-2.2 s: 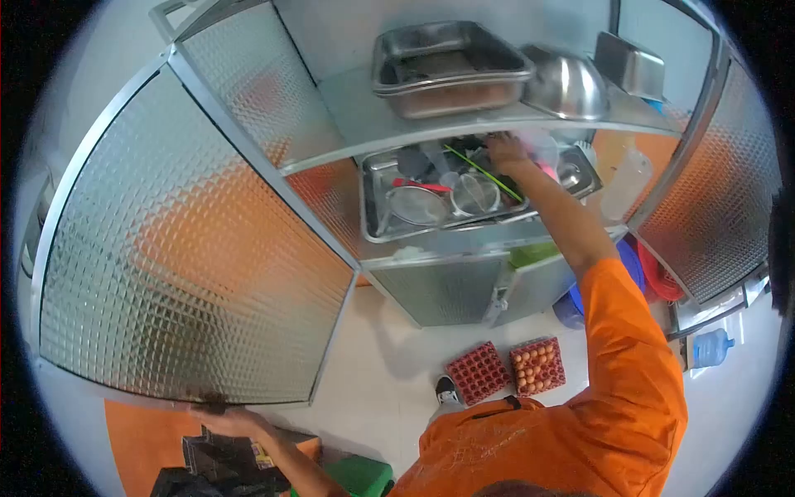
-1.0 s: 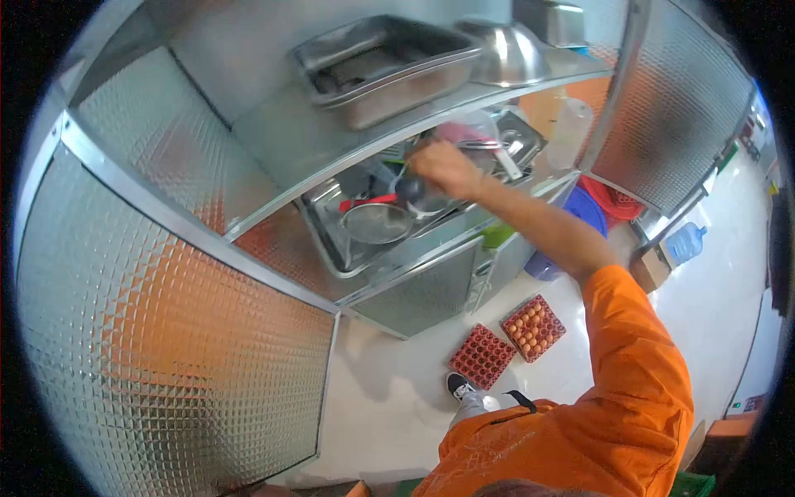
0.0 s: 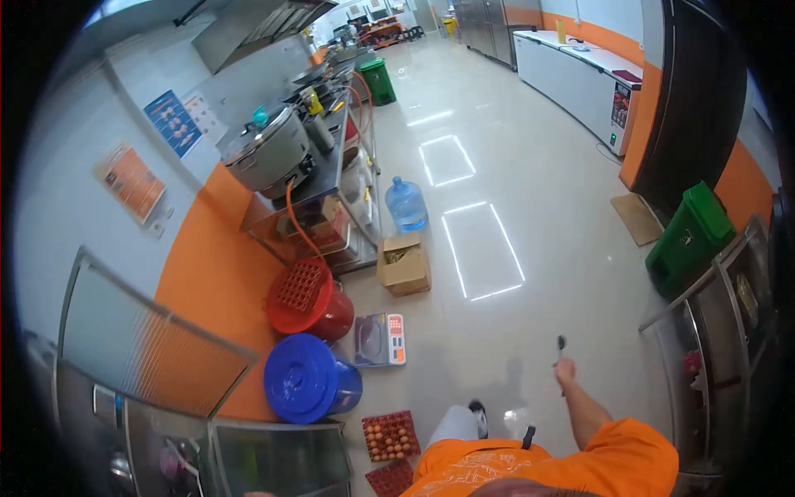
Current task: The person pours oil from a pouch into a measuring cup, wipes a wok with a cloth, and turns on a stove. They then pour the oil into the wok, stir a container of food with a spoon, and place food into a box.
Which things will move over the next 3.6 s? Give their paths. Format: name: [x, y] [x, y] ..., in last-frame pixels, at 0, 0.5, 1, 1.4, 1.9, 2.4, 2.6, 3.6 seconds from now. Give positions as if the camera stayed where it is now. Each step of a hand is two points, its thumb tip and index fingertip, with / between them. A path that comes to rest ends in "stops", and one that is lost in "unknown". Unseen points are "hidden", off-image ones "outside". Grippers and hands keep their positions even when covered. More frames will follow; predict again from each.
small black spoon: [560, 350] [588, 286] [504, 143] [479, 112] [448, 93] [399, 67] [388, 66] [345, 68]
left hand: [248, 477]/[242, 481] [449, 216]/[447, 218] [435, 208]/[430, 213] [422, 156]/[420, 163] [401, 115]/[401, 120] [384, 114]/[384, 118] [371, 87]/[371, 91] [342, 68]/[342, 70]
right hand: [552, 361]/[552, 365] [594, 328]/[596, 332] [521, 172]/[523, 176] [499, 137]/[500, 138] [466, 110]/[468, 111] [407, 74]/[407, 76] [395, 74]/[395, 76] [349, 71]/[350, 72]

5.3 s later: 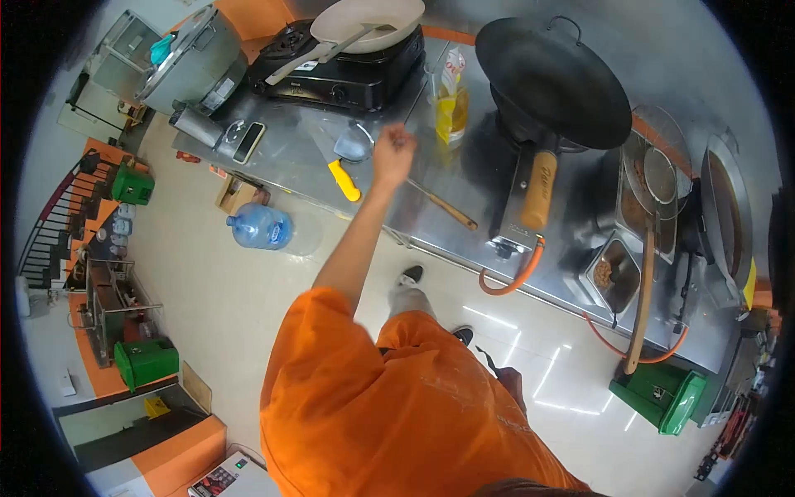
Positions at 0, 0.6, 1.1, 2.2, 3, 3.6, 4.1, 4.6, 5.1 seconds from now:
yellow Sovia oil pouch: [451, 99] [459, 100] [452, 113] outside outside outside outside outside outside
clear measuring cup: [434, 87] [413, 69] [351, 133] [465, 486] outside outside outside outside outside
left hand: [416, 142]/[401, 128] [423, 80]/[416, 69] [363, 147]/[361, 134] [461, 482]/[482, 473] outside outside outside outside outside
right hand: [496, 373]/[499, 375] [436, 91]/[455, 95] [444, 116]/[447, 113] outside outside unknown

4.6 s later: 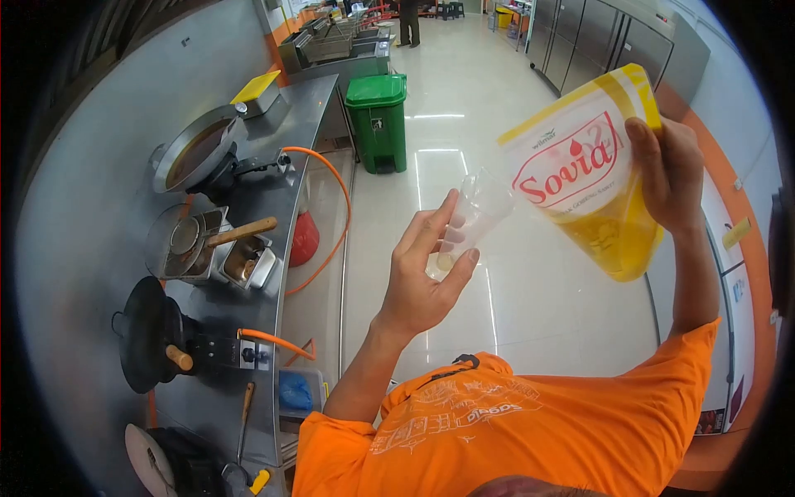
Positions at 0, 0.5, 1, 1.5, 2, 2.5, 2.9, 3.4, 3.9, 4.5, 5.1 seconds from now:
yellow Sovia oil pouch: [586, 171] [576, 164] [574, 146] [581, 127] [575, 119] [573, 104] [574, 90] [571, 91] [565, 92] [541, 83] [314, 244]
clear measuring cup: [470, 221] [466, 220] [468, 199] [462, 182] [432, 167] [423, 162] [439, 160] [440, 156] [435, 158] [409, 154] [243, 410]
left hand: [472, 254]/[458, 196] [469, 248]/[453, 190] [468, 240]/[453, 177] [468, 219]/[458, 147] [429, 194]/[436, 162] [417, 181]/[420, 142] [430, 187]/[425, 140] [429, 180]/[428, 136] [428, 186]/[427, 141] [405, 190]/[402, 132] [265, 415]/[239, 409]
right hand: [632, 134]/[622, 133] [612, 121]/[600, 112] [620, 93]/[609, 91] [633, 45]/[611, 64] [636, 22]/[614, 40] outside/[604, 8] outside/[583, 0] outside outside outside [298, 211]/[309, 218]

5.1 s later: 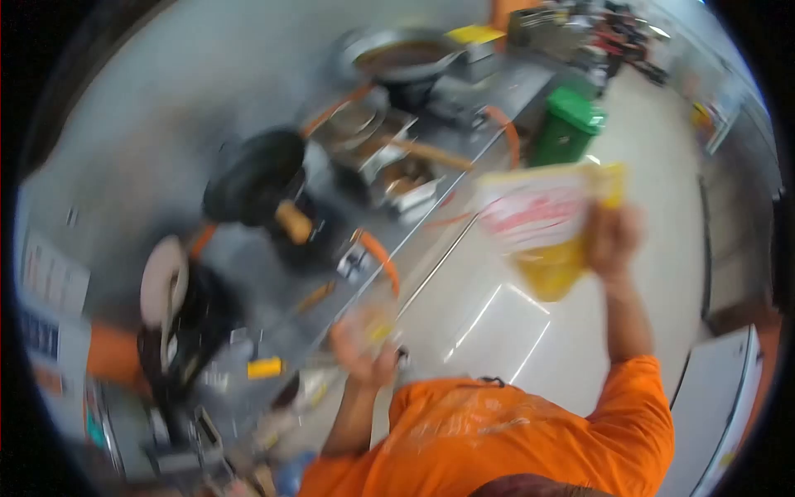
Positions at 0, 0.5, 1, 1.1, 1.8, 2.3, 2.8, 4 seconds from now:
yellow Sovia oil pouch: [547, 226] [334, 294] [232, 322] [233, 308] [236, 266] [237, 266] [237, 269] hidden
clear measuring cup: [371, 326] [273, 375] [217, 400] [209, 403] [187, 372] [212, 315] [236, 303] hidden

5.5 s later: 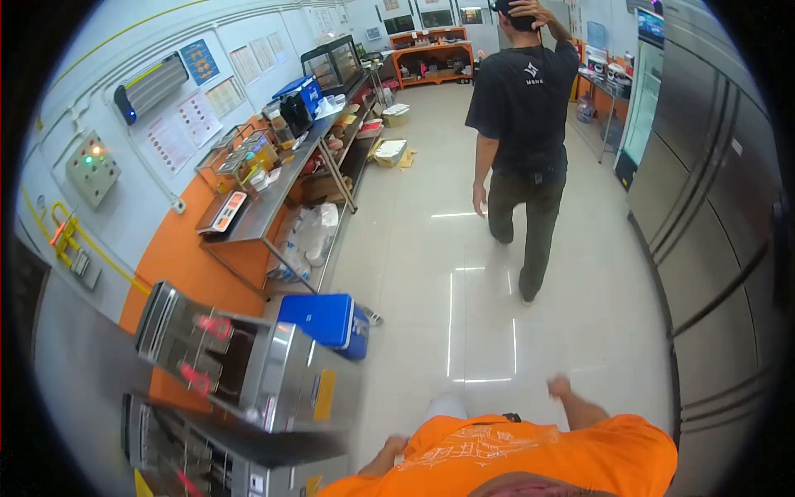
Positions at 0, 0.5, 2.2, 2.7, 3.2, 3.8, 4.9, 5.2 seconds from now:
white wiping cloth: hidden hidden hidden hidden [333, 33] [342, 28] [432, 78] [466, 86]
left hand: [411, 436]/[408, 446] [407, 224]/[403, 234] [386, 104]/[385, 107] [363, 86]/[365, 87] [358, 81]/[359, 83] [360, 78]/[360, 81] [431, 76]/[432, 79] [467, 84]/[468, 86]
right hand: [549, 383]/[554, 382] [507, 244]/[510, 249] [372, 47]/[372, 48] [336, 31]/[335, 31] [335, 34]/[333, 32] [344, 27]/[343, 26] [430, 77]/[430, 80] [462, 86]/[464, 90]

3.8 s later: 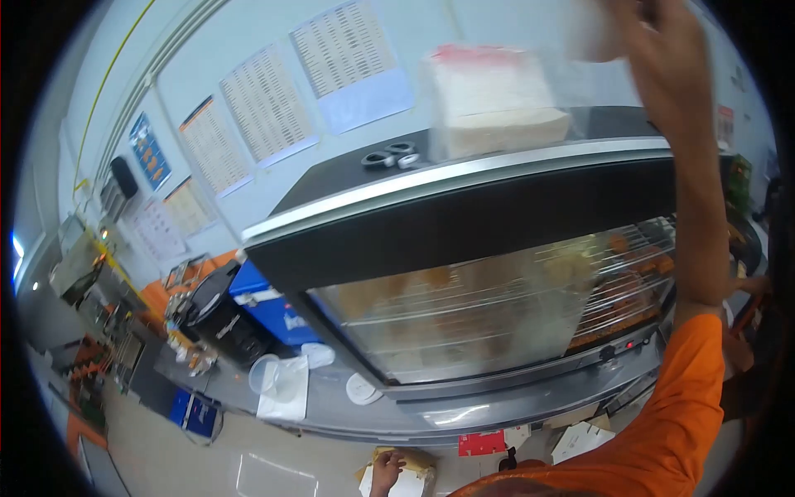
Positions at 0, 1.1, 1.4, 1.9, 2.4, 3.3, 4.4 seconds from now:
white wiping cloth: [596, 31] hidden hidden [113, 473] [96, 447] [90, 398] [91, 335]

